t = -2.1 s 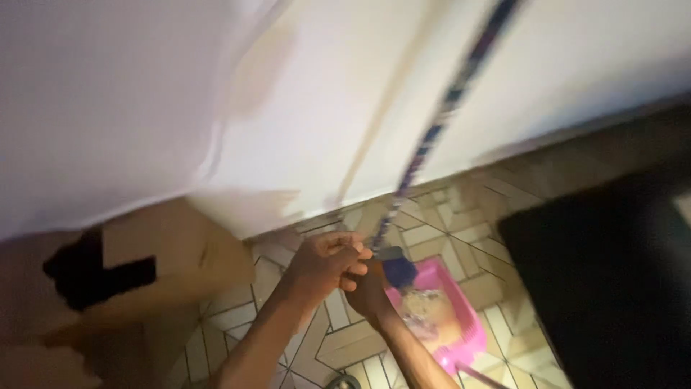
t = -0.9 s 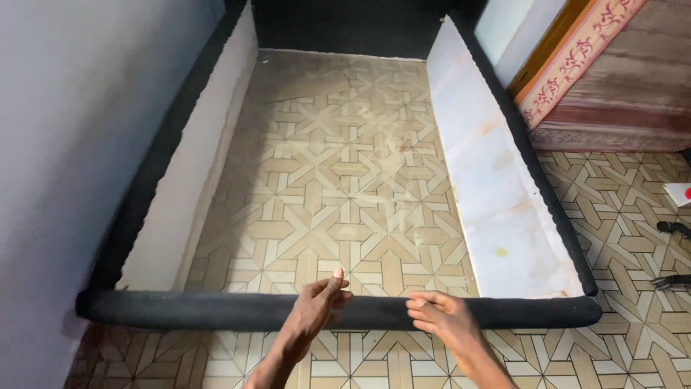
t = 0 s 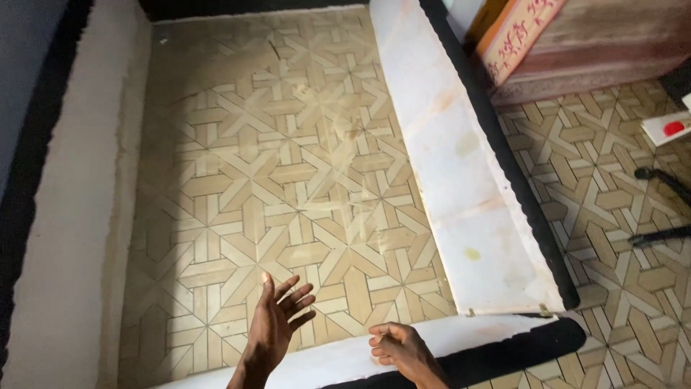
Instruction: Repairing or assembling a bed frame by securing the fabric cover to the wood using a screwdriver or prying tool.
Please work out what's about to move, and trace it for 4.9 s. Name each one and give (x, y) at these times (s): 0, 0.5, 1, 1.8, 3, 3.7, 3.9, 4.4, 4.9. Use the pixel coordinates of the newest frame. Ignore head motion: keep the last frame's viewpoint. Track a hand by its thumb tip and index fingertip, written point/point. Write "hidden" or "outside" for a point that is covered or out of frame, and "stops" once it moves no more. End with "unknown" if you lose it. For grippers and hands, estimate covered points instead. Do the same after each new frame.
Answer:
red and clear screwdriver: hidden hidden hidden outside outside (553, 192) (547, 164) (567, 75) (493, 18)
left hand: (265, 276)/(298, 280) (403, 203)/(424, 225) (613, 196)/(608, 241) outside outside (529, 154)/(533, 160) (490, 112)/(495, 113) (487, 48)/(491, 53) (432, 37)/(431, 44)
right hand: (377, 335)/(374, 332) (486, 272)/(476, 271) (636, 354)/(615, 340) outside outside (575, 214)/(560, 223) (568, 179)/(553, 186) (585, 77)/(574, 81) (502, 9)/(500, 22)

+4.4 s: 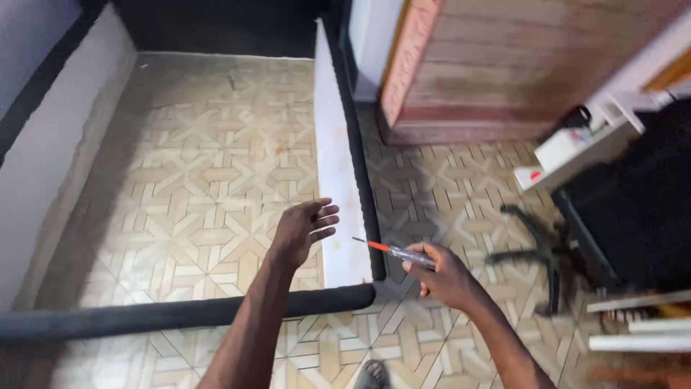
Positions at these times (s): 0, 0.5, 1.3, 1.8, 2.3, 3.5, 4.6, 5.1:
red and clear screwdriver: (393, 251) (363, 150) (334, 197) (337, 233) (340, 242) (341, 243) stops
white bed side panel with black padded edge: (345, 168) (345, 168) (345, 168) (328, 164) (340, 173) (333, 176) (331, 174) (333, 170)
left hand: (316, 202)/(331, 201) (301, 155)/(308, 158) (310, 209)/(307, 217) (365, 243)/(361, 241) (373, 253)/(380, 270) (358, 241)/(370, 259) (361, 239)/(371, 253) (365, 242)/(382, 255)
right hand: (403, 263)/(405, 254) (369, 144)/(374, 153) (335, 190)/(334, 192) (335, 231)/(333, 230) (338, 239)/(337, 237) (339, 243)/(337, 240) (339, 251)/(338, 246) (344, 245)/(343, 240)

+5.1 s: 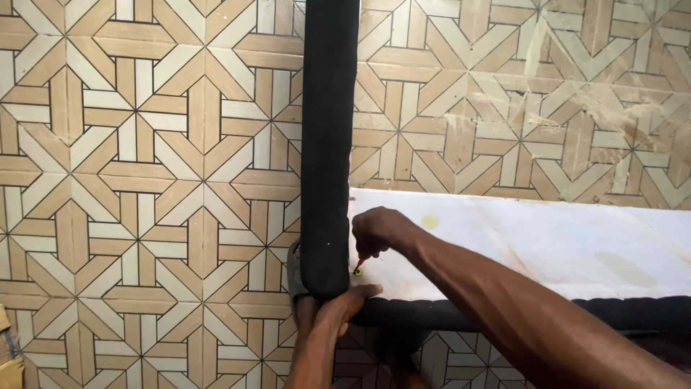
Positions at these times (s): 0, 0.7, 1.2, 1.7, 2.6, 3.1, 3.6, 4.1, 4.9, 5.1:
red and clear screwdriver: (361, 261) (361, 267) (361, 265) (360, 272) (368, 275) (369, 274) (367, 276) (360, 283) (365, 280) (367, 279)
white bed side panel with black padded edge: (529, 254) (533, 256) (528, 252) (530, 256) (517, 266) (521, 265) (525, 265) (525, 266) (532, 255) (531, 258)
left hand: (371, 285)/(347, 305) (373, 297)/(339, 311) (372, 295)/(336, 316) (373, 298)/(333, 298) (358, 280)/(346, 289) (360, 278)/(351, 288) (365, 281)/(354, 292) (368, 287)/(345, 288) (366, 290)/(344, 299) (368, 291)/(334, 298)
right hand: (364, 259)/(376, 260) (366, 264)/(377, 263) (369, 263)/(381, 261) (369, 257)/(370, 261) (375, 281)/(373, 273) (377, 277)/(372, 270) (380, 278)/(372, 275) (363, 279)/(375, 285) (366, 273)/(374, 277) (376, 275)/(383, 275)

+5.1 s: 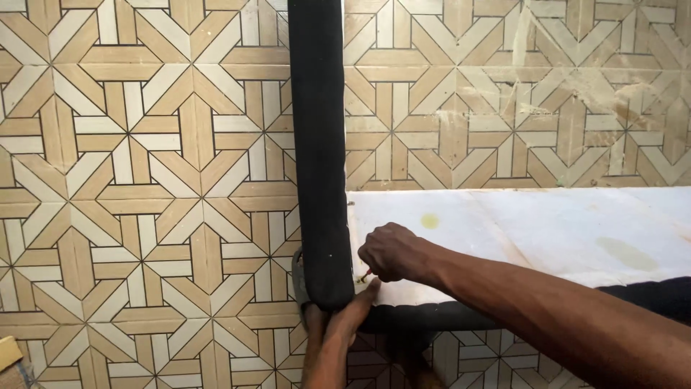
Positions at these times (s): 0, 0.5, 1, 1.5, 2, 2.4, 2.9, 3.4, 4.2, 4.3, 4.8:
red and clear screwdriver: (368, 271) (400, 280) (432, 266) (455, 272) (478, 241) (472, 238) (456, 268) (440, 244) (450, 220) (447, 215) (444, 216)
white bed side panel with black padded edge: (529, 243) (550, 266) (581, 263) (603, 254) (630, 238) (618, 238) (596, 249) (598, 248) (616, 239) (615, 233) (611, 222)
left hand: (371, 284)/(339, 293) (359, 278)/(340, 282) (404, 294)/(357, 277) (392, 291)/(400, 271) (404, 295)/(423, 248) (405, 292)/(421, 250) (395, 316)/(412, 265) (378, 294)/(389, 250) (403, 260)/(395, 217) (402, 258)/(393, 216) (405, 263)/(389, 223)
right hand: (377, 267)/(384, 266) (408, 294)/(403, 283) (434, 329)/(437, 265) (480, 311)/(470, 255) (499, 302)/(491, 230) (500, 297)/(485, 230) (487, 322)/(467, 262) (456, 289)/(454, 234) (464, 269)/(465, 205) (465, 269)/(461, 206) (465, 268)/(459, 206)

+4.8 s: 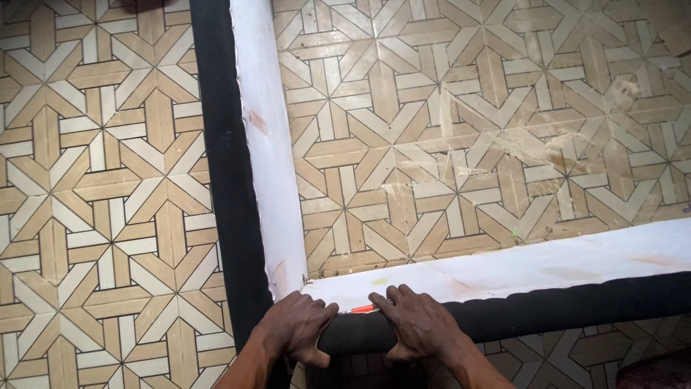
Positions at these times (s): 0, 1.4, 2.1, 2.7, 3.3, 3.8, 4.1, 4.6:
red and clear screwdriver: (365, 309) (553, 271) (624, 193) (482, 163) (466, 171) (471, 176) (475, 166) (476, 164)
white bed side panel with black padded edge: (502, 289) (651, 280) (620, 268) stops
left hand: (328, 366)/(318, 325) (397, 339)/(384, 324) (539, 170)/(519, 164) (464, 138)/(451, 139) (419, 167)/(409, 168) (415, 175)/(405, 176) (425, 171)/(416, 174) (438, 164)/(434, 167)
right hand: (391, 357)/(377, 296) (576, 278)/(568, 274) (637, 199)/(632, 203) (488, 171)/(488, 175) (471, 175)/(469, 175) (473, 182)/(473, 181) (474, 170)/(478, 171) (470, 167)/(467, 175)

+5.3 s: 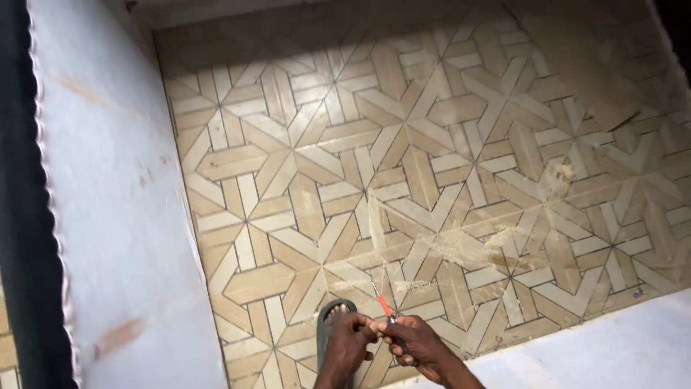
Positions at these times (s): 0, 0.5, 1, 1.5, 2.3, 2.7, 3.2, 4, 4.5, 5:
red and clear screwdriver: (388, 311) (381, 269) (459, 282) (590, 251) outside outside (361, 141) outside outside outside
white bed side panel with black padded edge: (594, 351) (594, 351) (594, 351) (594, 351) (594, 351) (594, 351) (594, 351) (594, 351) (594, 351) outside
small dark screw: hidden hidden hidden hidden outside outside (321, 247) outside outside outside
left hand: (374, 324)/(375, 331) (316, 260)/(321, 279) (395, 280)/(374, 236) (579, 274)/(566, 276) outside (669, 86)/(632, 88) (314, 219)/(306, 202) outside outside outside
right hand: (383, 323)/(383, 336) (378, 290)/(377, 308) (448, 300)/(444, 313) (585, 261)/(577, 279) outside outside/(681, 114) (353, 216)/(360, 198) outside outside outside

